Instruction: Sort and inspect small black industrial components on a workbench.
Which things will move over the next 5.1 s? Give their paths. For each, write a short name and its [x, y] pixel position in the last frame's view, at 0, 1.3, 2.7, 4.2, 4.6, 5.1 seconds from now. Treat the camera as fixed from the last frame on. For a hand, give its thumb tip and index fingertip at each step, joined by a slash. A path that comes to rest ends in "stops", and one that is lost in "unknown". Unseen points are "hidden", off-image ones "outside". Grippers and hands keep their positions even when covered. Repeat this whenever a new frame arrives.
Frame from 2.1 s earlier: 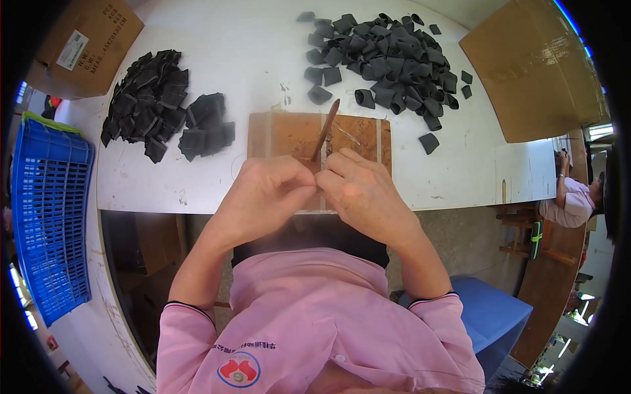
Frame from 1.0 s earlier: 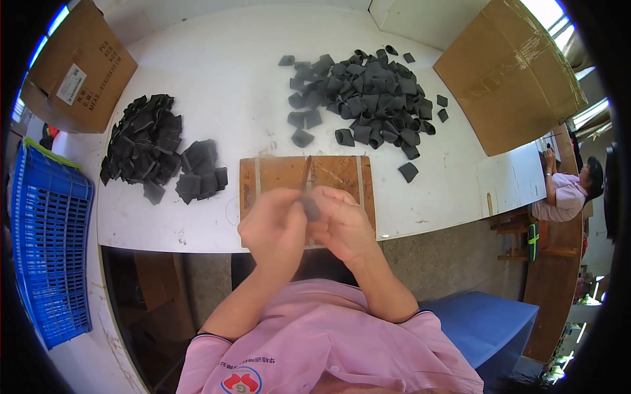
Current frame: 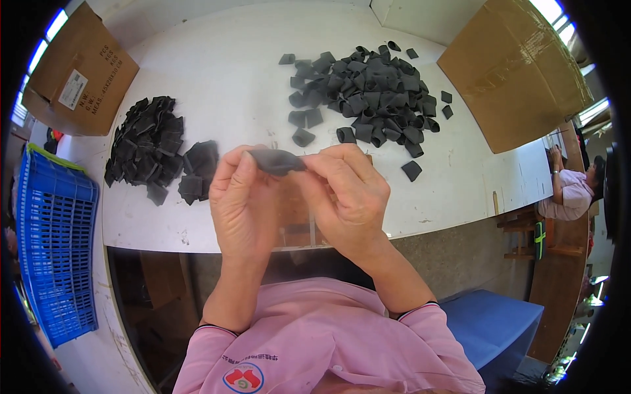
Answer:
small black fabric sleeve: hidden hidden [301, 217] [294, 171] [313, 171] [279, 164]
left hand: [242, 161]/[251, 151] [220, 179]/[217, 178] [300, 221]/[298, 222] [270, 160]/[281, 147] [299, 170]/[303, 149] [254, 164]/[261, 156]
right hand: [295, 179]/[308, 160] [310, 209]/[302, 215] [302, 228]/[307, 218] [303, 146]/[303, 171] [308, 180]/[322, 147] [297, 174]/[305, 163]

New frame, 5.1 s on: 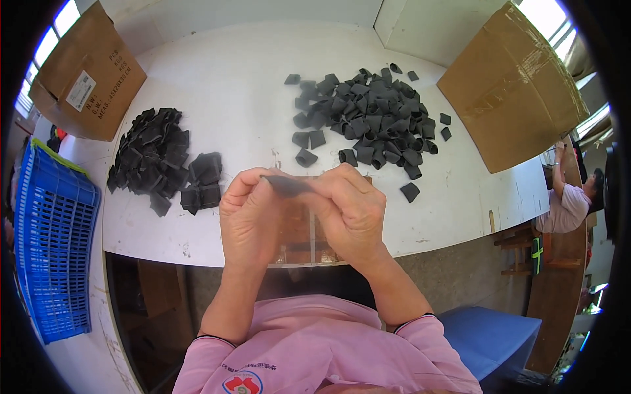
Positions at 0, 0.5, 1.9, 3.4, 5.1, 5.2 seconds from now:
small black fabric sleeve: [287, 185] [408, 88] hidden hidden hidden hidden
small black fabric sleeve: hidden hidden [316, 226] [302, 195] [299, 196] [306, 195]
left hand: [263, 184]/[270, 177] [268, 193]/[266, 187] [299, 241]/[298, 234] [276, 186]/[287, 175] [293, 200]/[288, 196] [300, 203]/[294, 199]
right hand: [303, 196]/[311, 185] [391, 133]/[364, 137] [312, 224]/[308, 228] [309, 173]/[308, 195] [301, 198]/[308, 193] [301, 197]/[309, 192]

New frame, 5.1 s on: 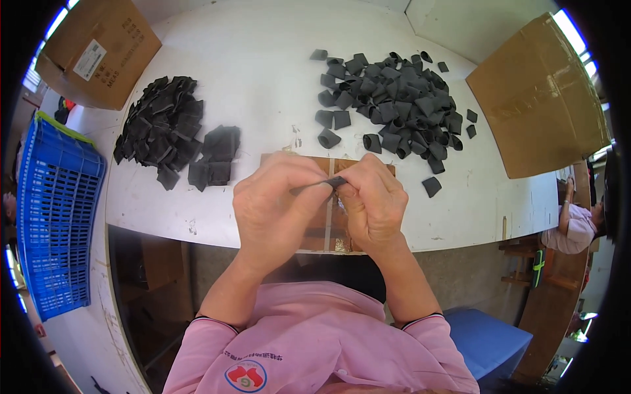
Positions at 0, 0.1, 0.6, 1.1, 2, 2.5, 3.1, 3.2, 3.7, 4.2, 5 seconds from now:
small black fabric sleeve: hidden hidden hidden [246, 154] [325, 222] [332, 184] [321, 167] [320, 173] [337, 175] hidden hidden
left hand: [324, 187]/[318, 182] [330, 191]/[325, 186] [241, 140]/[228, 137] [245, 151]/[245, 153] [305, 213]/[307, 202] [313, 172]/[318, 158] [282, 153]/[292, 157] [281, 160]/[292, 162] [330, 182]/[328, 186] [220, 129]/[205, 126] [315, 225]/[303, 184]
right hand: [330, 185]/[340, 181] [330, 184]/[341, 180] [390, 170]/[367, 177] [317, 228]/[316, 230] [339, 205]/[330, 220] [347, 161]/[339, 182] [335, 182]/[352, 168] [341, 183]/[348, 170] [346, 187]/[352, 181] [403, 147]/[383, 149] [323, 226]/[330, 215]

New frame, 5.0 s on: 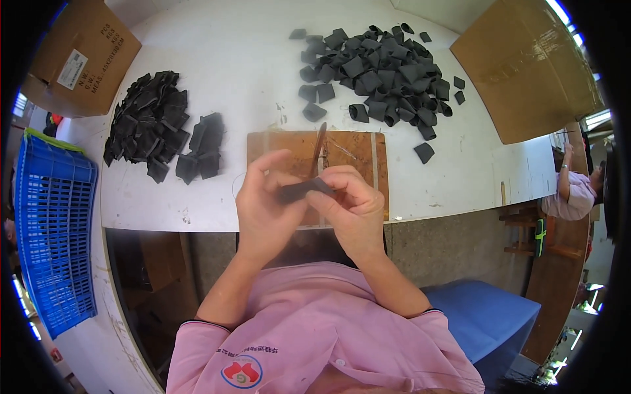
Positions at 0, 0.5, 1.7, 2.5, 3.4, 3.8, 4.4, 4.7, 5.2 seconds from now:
small black fabric sleeve: [304, 190] [331, 186] [316, 187] [311, 147] [304, 137] [291, 131] [308, 141] [299, 145] [309, 139]
left hand: [303, 195]/[286, 155] [299, 181]/[297, 173] [302, 182]/[299, 167] [285, 139]/[295, 121] [278, 146]/[284, 125] [276, 140]/[280, 129] [292, 151]/[295, 144] [284, 153]/[284, 148] [288, 153]/[285, 145]
right hand: [311, 196]/[317, 184] [329, 197]/[334, 186] [332, 172]/[323, 181] [318, 120]/[310, 144] [319, 148]/[323, 135] [319, 151]/[326, 124] [321, 153]/[322, 128] [318, 149]/[321, 137] [326, 144]/[333, 141]

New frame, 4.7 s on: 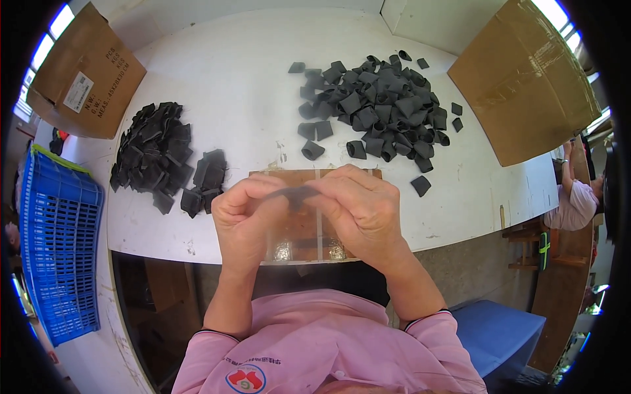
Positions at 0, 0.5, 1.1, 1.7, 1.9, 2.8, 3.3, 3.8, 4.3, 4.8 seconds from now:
small black fabric sleeve: [294, 195] [304, 187] [362, 190] [382, 139] [389, 65] hidden hidden hidden hidden hidden
bunch of flat black fabric pieces: [205, 182] [205, 182] [201, 177] [270, 198] stops
small black fabric sleeve: hidden hidden hidden hidden [236, 210] [288, 227] [300, 226] [309, 232] [309, 196] [307, 191]
left hand: [281, 202]/[280, 198] [285, 197]/[283, 190] [217, 174]/[216, 157] [258, 207]/[243, 182] [237, 212]/[228, 203] [278, 229]/[277, 230] [297, 237]/[298, 235] [297, 230]/[297, 219] [284, 187]/[293, 172] [292, 185]/[298, 170]
right hand: [312, 199]/[314, 188] [319, 193]/[326, 190] [370, 191]/[365, 206] [392, 141]/[389, 157] [407, 90]/[404, 94] [305, 246]/[308, 245] [308, 240]/[309, 233] [321, 222]/[319, 231] [314, 175]/[319, 202] [313, 177]/[315, 197]

